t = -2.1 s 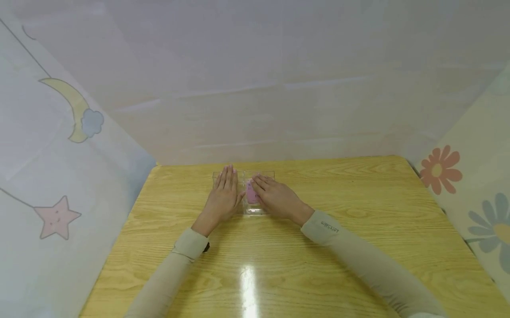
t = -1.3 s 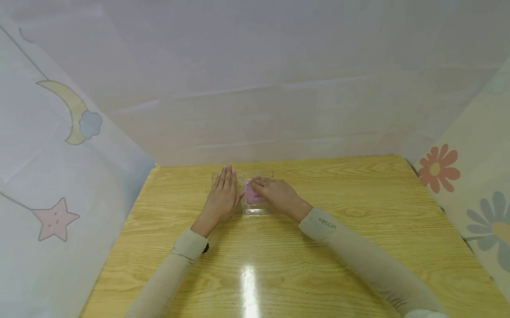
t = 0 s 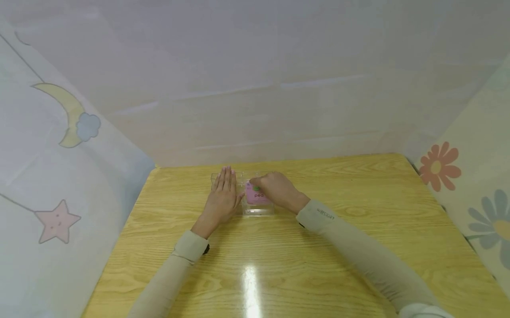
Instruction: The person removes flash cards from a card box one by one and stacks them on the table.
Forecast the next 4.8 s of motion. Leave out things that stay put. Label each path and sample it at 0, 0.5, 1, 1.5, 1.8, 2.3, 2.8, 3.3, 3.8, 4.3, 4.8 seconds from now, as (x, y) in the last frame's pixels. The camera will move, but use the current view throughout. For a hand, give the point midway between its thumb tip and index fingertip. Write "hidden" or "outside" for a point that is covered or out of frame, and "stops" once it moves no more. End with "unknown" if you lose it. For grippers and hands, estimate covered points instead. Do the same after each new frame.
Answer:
pink pea flash card: (257, 194) (258, 194) (257, 193) (259, 190) (259, 188) (258, 182) (262, 179) (268, 179) (280, 184) (292, 190) (301, 196)
right hand: (259, 188) (258, 187) (259, 183) (262, 179) (262, 177) (265, 171) (270, 167) (279, 168) (290, 172) (302, 177) (308, 183)

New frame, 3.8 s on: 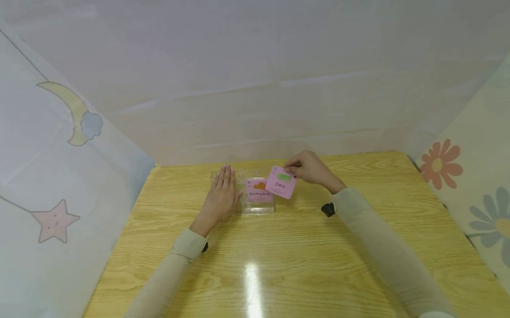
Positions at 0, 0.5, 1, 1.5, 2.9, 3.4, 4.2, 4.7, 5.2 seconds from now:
pink pea flash card: (281, 182) (293, 188) (301, 194) (306, 200) (308, 203) (308, 204) (308, 204) (303, 204) (303, 204)
right hand: (291, 170) (303, 176) (309, 181) (314, 186) (315, 192) (314, 192) (312, 191) (311, 186) (305, 182)

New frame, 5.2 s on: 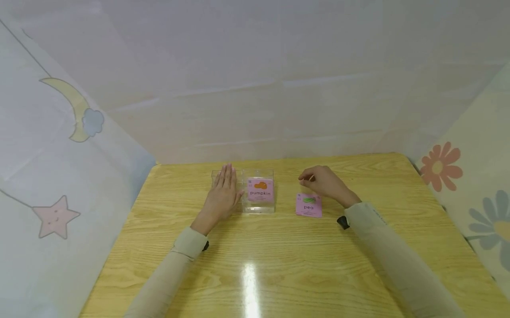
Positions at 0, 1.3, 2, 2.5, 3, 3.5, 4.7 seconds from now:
right hand: (306, 182) (285, 178) (271, 182) (264, 187) stops

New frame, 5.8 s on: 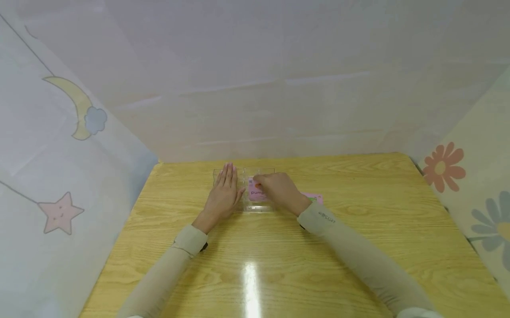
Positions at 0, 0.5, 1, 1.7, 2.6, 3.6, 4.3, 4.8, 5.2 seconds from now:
pink pumpkin flash card: (259, 191) (260, 191) (260, 191) (259, 188) (258, 181) (270, 180) (280, 185) (287, 189) (292, 191)
right hand: (261, 186) (261, 184) (261, 184) (259, 181) (262, 171) (278, 167) (289, 172) (294, 176) (300, 178)

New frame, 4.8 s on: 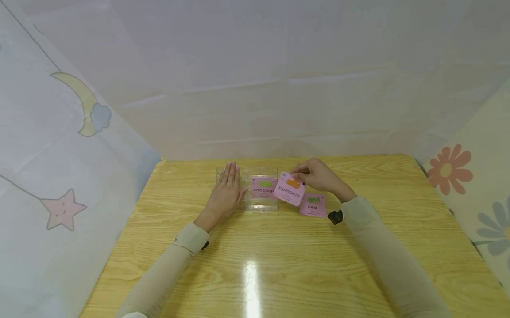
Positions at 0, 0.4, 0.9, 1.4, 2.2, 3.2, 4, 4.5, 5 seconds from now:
pink pumpkin flash card: (290, 189) (295, 191) (303, 193) (309, 196) (313, 201) stops
right hand: (298, 175) (303, 178) (311, 179) (316, 182) (318, 188) (317, 191) (317, 191) (317, 188) (314, 184)

